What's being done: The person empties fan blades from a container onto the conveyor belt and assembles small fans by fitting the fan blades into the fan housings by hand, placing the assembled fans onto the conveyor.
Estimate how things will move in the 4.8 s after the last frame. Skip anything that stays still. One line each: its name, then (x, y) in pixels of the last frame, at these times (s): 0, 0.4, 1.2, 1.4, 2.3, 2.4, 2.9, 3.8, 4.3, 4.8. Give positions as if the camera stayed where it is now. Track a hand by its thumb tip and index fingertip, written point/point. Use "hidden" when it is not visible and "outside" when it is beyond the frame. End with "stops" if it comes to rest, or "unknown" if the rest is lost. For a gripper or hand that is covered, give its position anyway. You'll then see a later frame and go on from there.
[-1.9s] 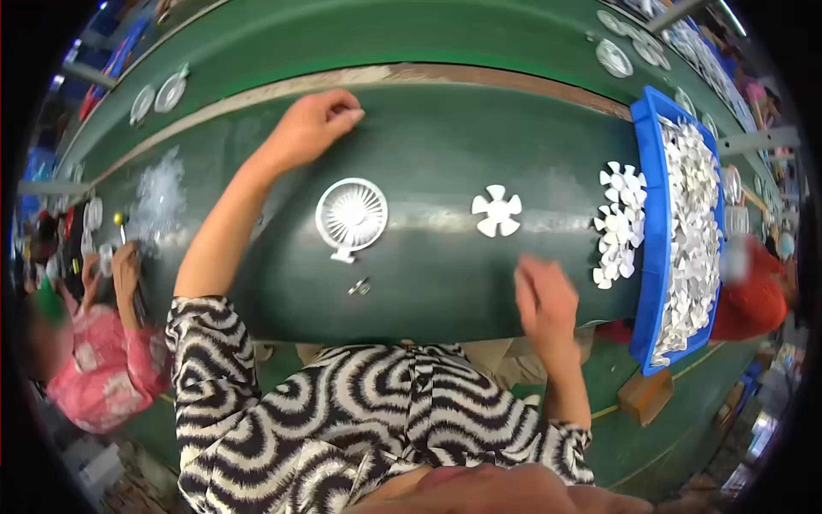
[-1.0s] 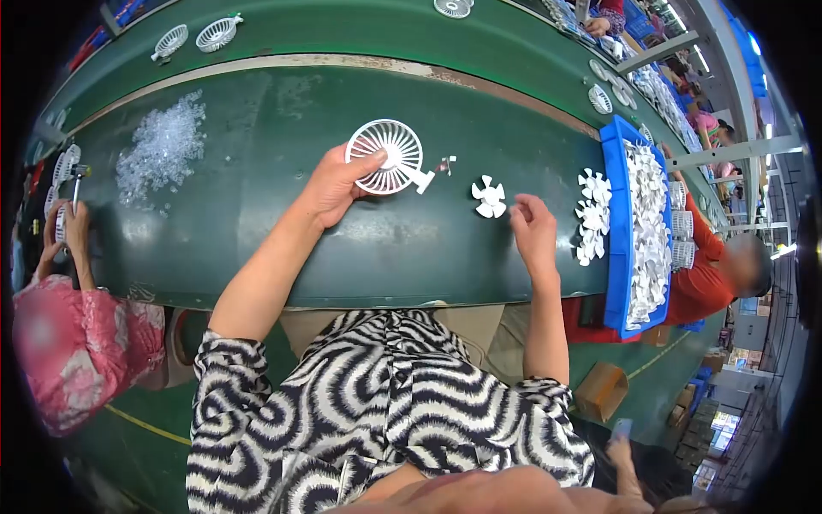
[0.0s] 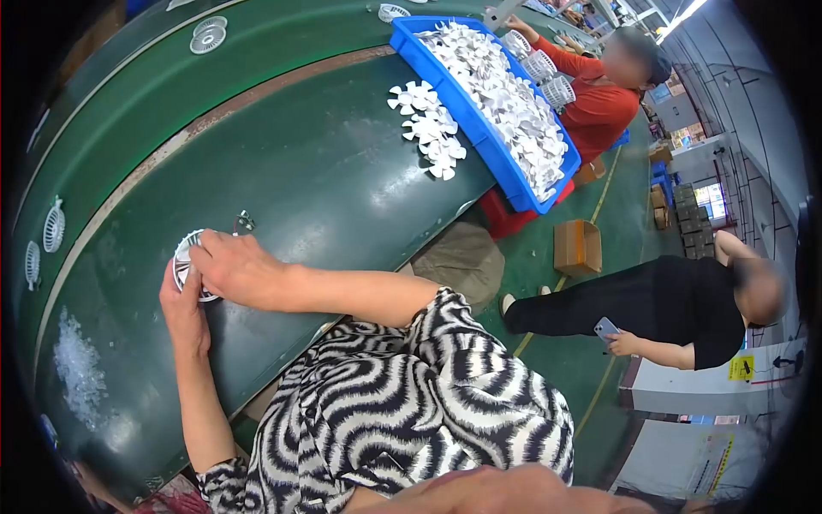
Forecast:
white round fan housing: (200, 265) (185, 263) (143, 136) (229, 62) stops
white fan blade: (202, 250) (180, 261) (186, 109) (250, 48) stops
white round fan housing: (54, 227) (54, 227) (54, 227) (54, 227) (86, 195) (83, 198) (154, 311) (159, 271) (162, 276) (162, 291)
white fan blade: hidden hidden hidden hidden (333, 116) (317, 137) (307, 192) (263, 229) (242, 245) (156, 298)
white round fan housing: (32, 262) (32, 262) (32, 262) (32, 262) (70, 282) (77, 285) (109, 297) (115, 291) stops
left hand: (192, 264)/(194, 249) (184, 263)/(180, 247) (133, 257)/(108, 234) (63, 247)/(55, 245) (68, 200)/(70, 189) (64, 198)/(67, 188) (141, 294)/(136, 286) (174, 260)/(176, 240) (185, 264)/(183, 248) (167, 261)/(189, 249)
right hand: (207, 275)/(205, 261) (205, 269)/(192, 248) (264, 109)/(267, 103) (318, 169)/(314, 160) (344, 130)/(350, 102) (330, 151)/(330, 122) (320, 183)/(314, 163) (296, 200)/(290, 188) (274, 248)/(270, 226) (212, 277)/(194, 256)

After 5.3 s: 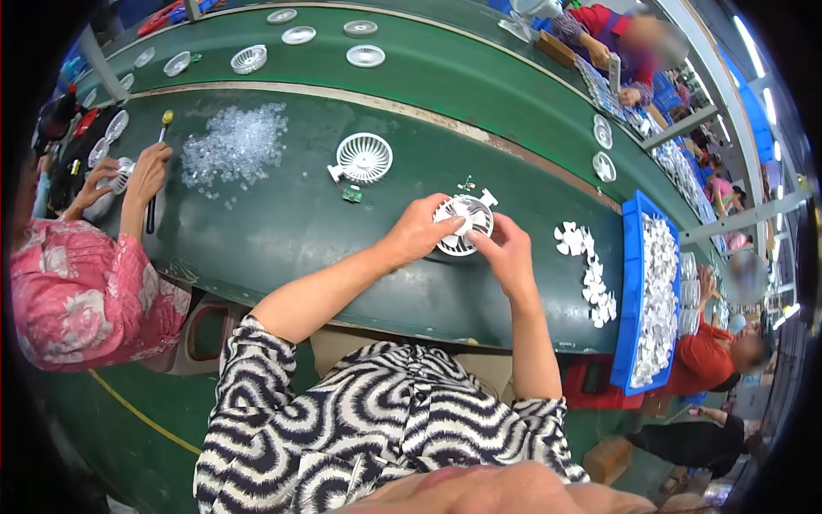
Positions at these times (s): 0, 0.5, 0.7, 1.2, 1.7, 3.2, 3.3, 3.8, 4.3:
white round fan housing: (461, 225) (513, 191) (612, 166) stops
white fan blade: (462, 224) (509, 190) (545, 185) (616, 176) stops
white round fan housing: (363, 158) (363, 158) (368, 156) (427, 206) (446, 207) (457, 216) (458, 217) (452, 211) (450, 195)
white fan blade: hidden hidden (562, 238) (536, 241) (515, 252) (477, 199) (468, 207) (449, 209) (449, 194)
left hand: (462, 220)/(459, 213) (440, 189)/(431, 164) (364, 143)/(352, 122) (419, 186)/(413, 183) (452, 206)/(455, 201) (446, 221)/(440, 205) (452, 222)/(445, 204) (456, 209)/(453, 202) (446, 195)/(443, 185)
right hand: (473, 234)/(483, 219) (512, 200)/(513, 205) (562, 216)/(572, 205) (537, 245)/(545, 234) (518, 257)/(524, 243) (457, 234)/(466, 207) (456, 235)/(465, 207) (452, 226)/(462, 207) (453, 210)/(465, 182)

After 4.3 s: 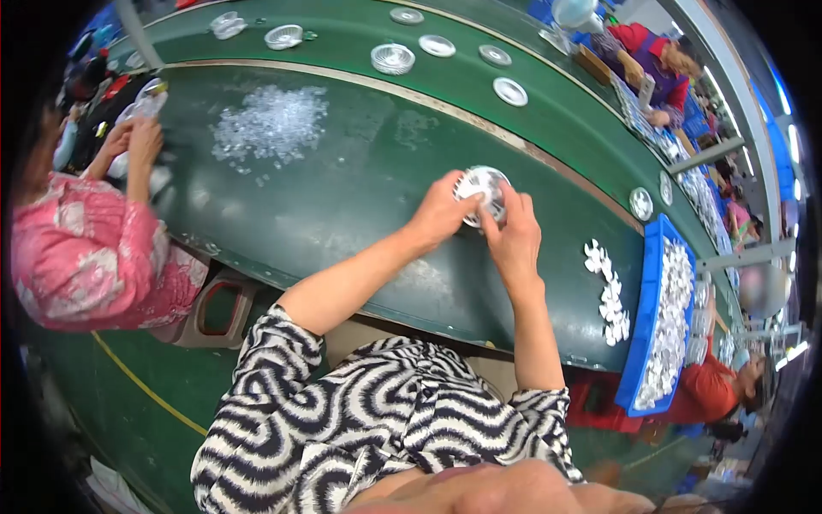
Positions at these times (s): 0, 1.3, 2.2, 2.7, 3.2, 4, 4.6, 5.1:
white round fan housing: (483, 197) (663, 195) stops
white fan blade: (482, 195) (616, 148) stops
white round fan housing: (392, 58) (392, 58) (392, 58) (392, 58) (488, 115) (486, 208) (489, 226) (557, 126)
white fan blade: hidden (593, 258) (522, 239) (501, 232) (503, 227) (485, 207) (487, 226) (558, 126)
left hand: (482, 196)/(478, 185) (478, 205)/(477, 201) (474, 209)/(472, 203) (456, 88)/(437, 85) (481, 108)/(478, 113) (485, 187)/(493, 198) (492, 219)/(488, 208) (480, 198)/(475, 188)
right hand: (487, 211)/(501, 185) (588, 258)/(604, 250) (550, 250)/(557, 235) (502, 241)/(515, 224) (511, 233)/(529, 215) (491, 226)/(505, 209) (493, 230)/(496, 223) (562, 187)/(568, 182)

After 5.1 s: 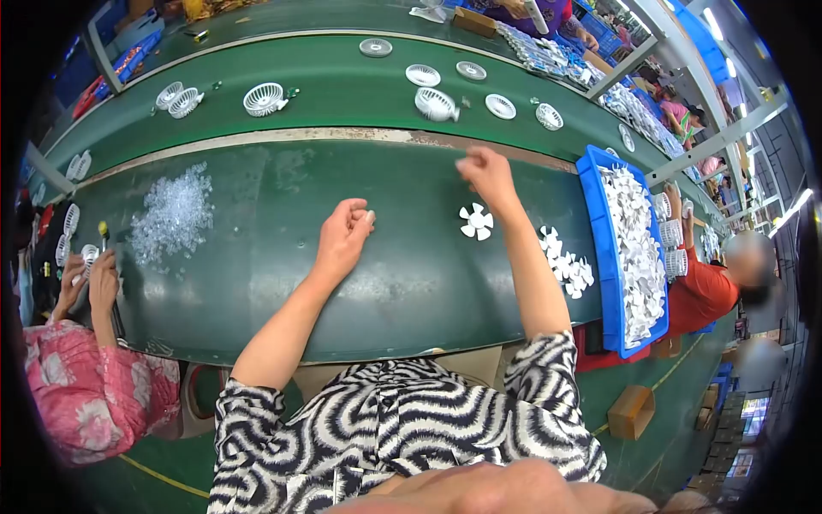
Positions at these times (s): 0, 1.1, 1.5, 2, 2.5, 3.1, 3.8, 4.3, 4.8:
white fan blade: (477, 221) (446, 247) (442, 247) (436, 256) (419, 248) (433, 135) (435, 94) stops
white round fan housing: (263, 99) (287, 101) (332, 175) (436, 256) (419, 251) (433, 135) (435, 94) stops
white round fan housing: (185, 102) (185, 102) (185, 102) (185, 102) (185, 102) (185, 102) (246, 94) (328, 216) (380, 236)
white round fan housing: (169, 94) (169, 94) (169, 94) (169, 94) (169, 94) (169, 94) (237, 79) (326, 168) (317, 188)
left hand: (370, 215)/(365, 205) (278, 101)/(267, 106) (343, 149)/(345, 148) (439, 251)/(446, 254) (415, 273)/(409, 259) (328, 172)/(315, 153) (234, 80)/(237, 72) (316, 187)/(322, 171) (610, 285)/(629, 251)
right hand: (458, 165)/(466, 156) (449, 250)/(454, 232) (455, 254)/(462, 233) (460, 290)/(468, 266) (440, 284)/(456, 248) (437, 158)/(434, 161) (554, 288)/(571, 273) (560, 242)/(582, 229) (640, 322)/(663, 315)

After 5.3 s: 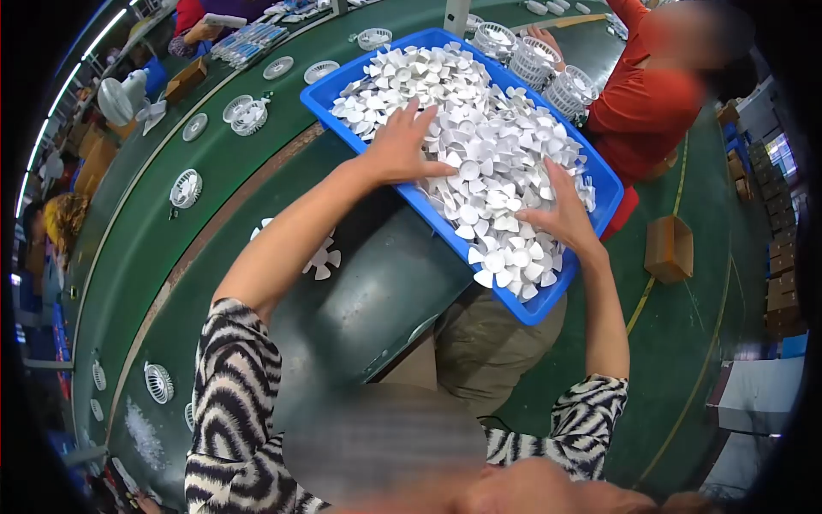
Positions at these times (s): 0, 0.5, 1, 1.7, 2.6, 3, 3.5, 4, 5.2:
bunch of white fan blades: (485, 173) (481, 152) (471, 125) (276, 236) (260, 247) (260, 247) (260, 247) (260, 247) hidden
bunch of white fan blades: hidden hidden hidden hidden hidden (462, 188) (478, 185) (463, 176) (298, 220)
left hand: (449, 174)/(433, 106) (473, 160)/(455, 107) (466, 106)/(460, 88) (246, 243)/(243, 204) (336, 273)/(331, 203) (418, 220)/(429, 147) (447, 195)/(441, 132) (448, 178)/(427, 128) (271, 243)/(259, 202)
right hand: (521, 216)/(547, 160) (486, 187)/(512, 130) (462, 157)/(493, 104) (272, 268)/(279, 200) (523, 293)/(529, 227) (480, 240)/(495, 160) (486, 223)/(510, 153) (453, 222)/(478, 148) (294, 251)/(292, 181)

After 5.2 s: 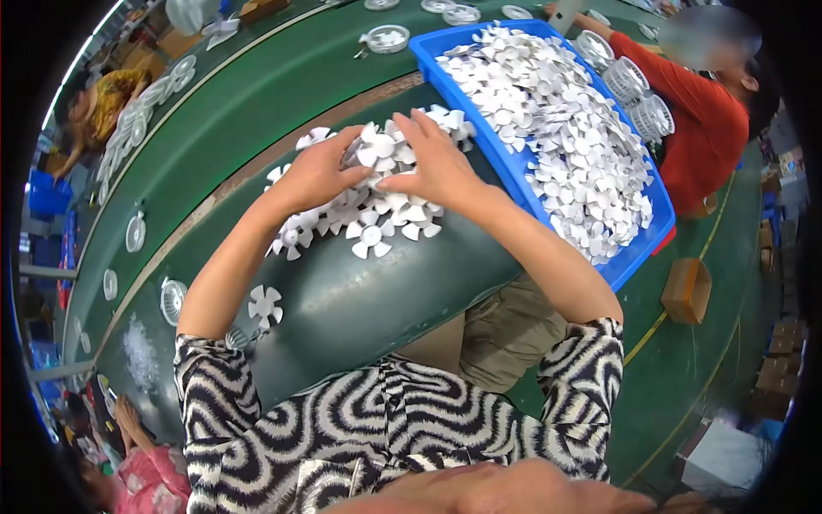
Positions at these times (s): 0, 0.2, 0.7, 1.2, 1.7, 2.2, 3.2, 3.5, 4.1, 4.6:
bunch of white fan blades: (380, 161) (376, 170) (399, 194) (399, 194) (399, 194) hidden hidden hidden hidden hidden
bunch of white fan blades: hidden hidden hidden (543, 120) (555, 122) (557, 110) (336, 166) (285, 195) (283, 216) (283, 216)
white fan blade: hidden hidden hidden hidden hidden hidden hidden (275, 119) (312, 104) (210, 167)
left hand: (367, 171)/(360, 128) (336, 199)/(334, 164) (429, 129)/(420, 108) (508, 91)/(473, 68) (542, 114)/(517, 80) (554, 92)/(522, 81) (311, 165)/(308, 148) (249, 257)/(249, 233) (315, 168)/(311, 137) (191, 193)/(188, 186)
right hand: (388, 186)/(403, 118) (398, 171)/(403, 123) (591, 191)/(618, 155) (559, 186)/(590, 140) (549, 166)/(585, 129) (552, 146)/(581, 119) (362, 215)/(387, 137) (343, 239)/(337, 162) (321, 114)/(323, 96) (235, 173)/(221, 147)

